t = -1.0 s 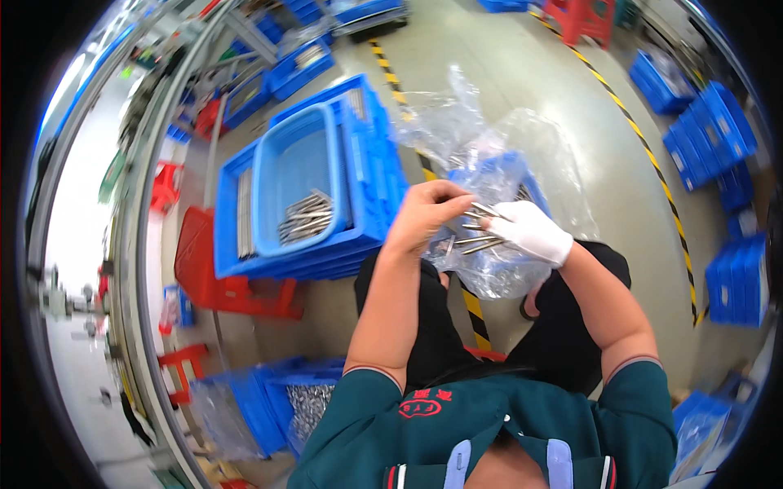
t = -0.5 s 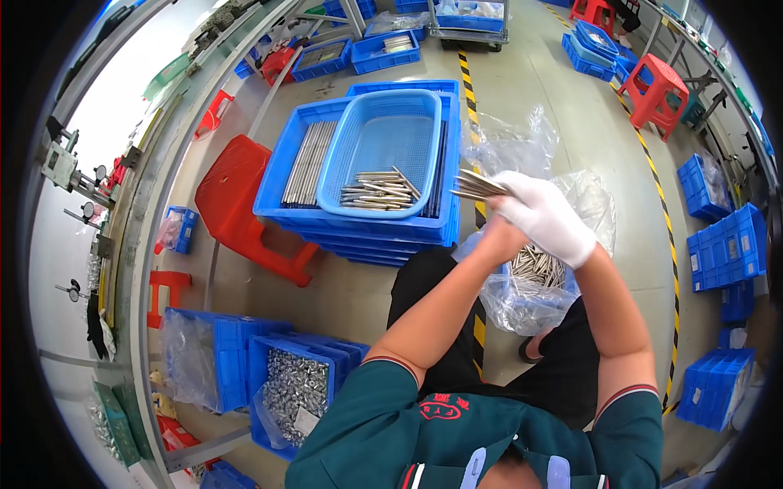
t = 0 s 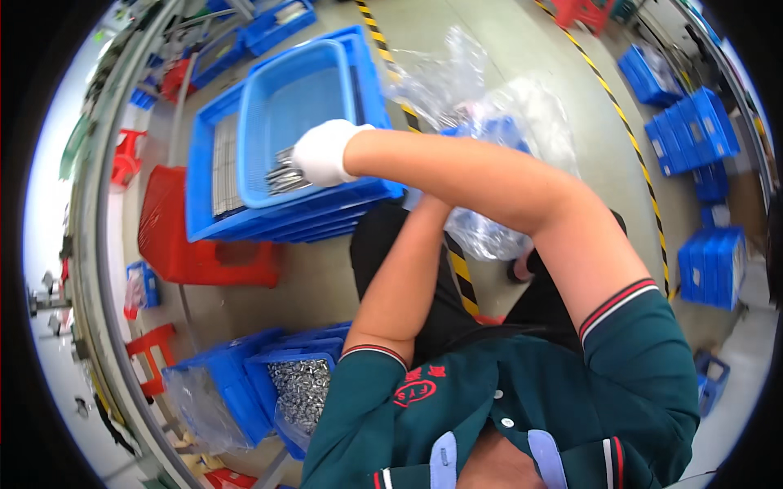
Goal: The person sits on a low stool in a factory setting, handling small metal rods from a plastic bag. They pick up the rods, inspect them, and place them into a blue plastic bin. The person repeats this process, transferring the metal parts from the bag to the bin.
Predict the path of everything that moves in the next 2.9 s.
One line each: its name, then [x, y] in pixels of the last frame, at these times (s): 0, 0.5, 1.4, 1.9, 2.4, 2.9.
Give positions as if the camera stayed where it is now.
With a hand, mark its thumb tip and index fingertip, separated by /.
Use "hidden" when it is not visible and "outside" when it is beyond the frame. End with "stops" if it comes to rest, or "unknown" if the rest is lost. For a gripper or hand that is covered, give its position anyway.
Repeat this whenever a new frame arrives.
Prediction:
bunch of metal rods: hidden hidden hidden hidden [487, 201] [490, 156]
left hand: [490, 168]/[488, 161] [484, 158]/[474, 163] [508, 167]/[500, 170] [512, 169]/[504, 172] [506, 157]/[500, 162] [451, 108]/[458, 118]
right hand: [322, 170]/[320, 170] [496, 141]/[491, 140] [486, 206]/[485, 207] [482, 211]/[482, 212] [493, 202]/[493, 203] [498, 168]/[495, 169]

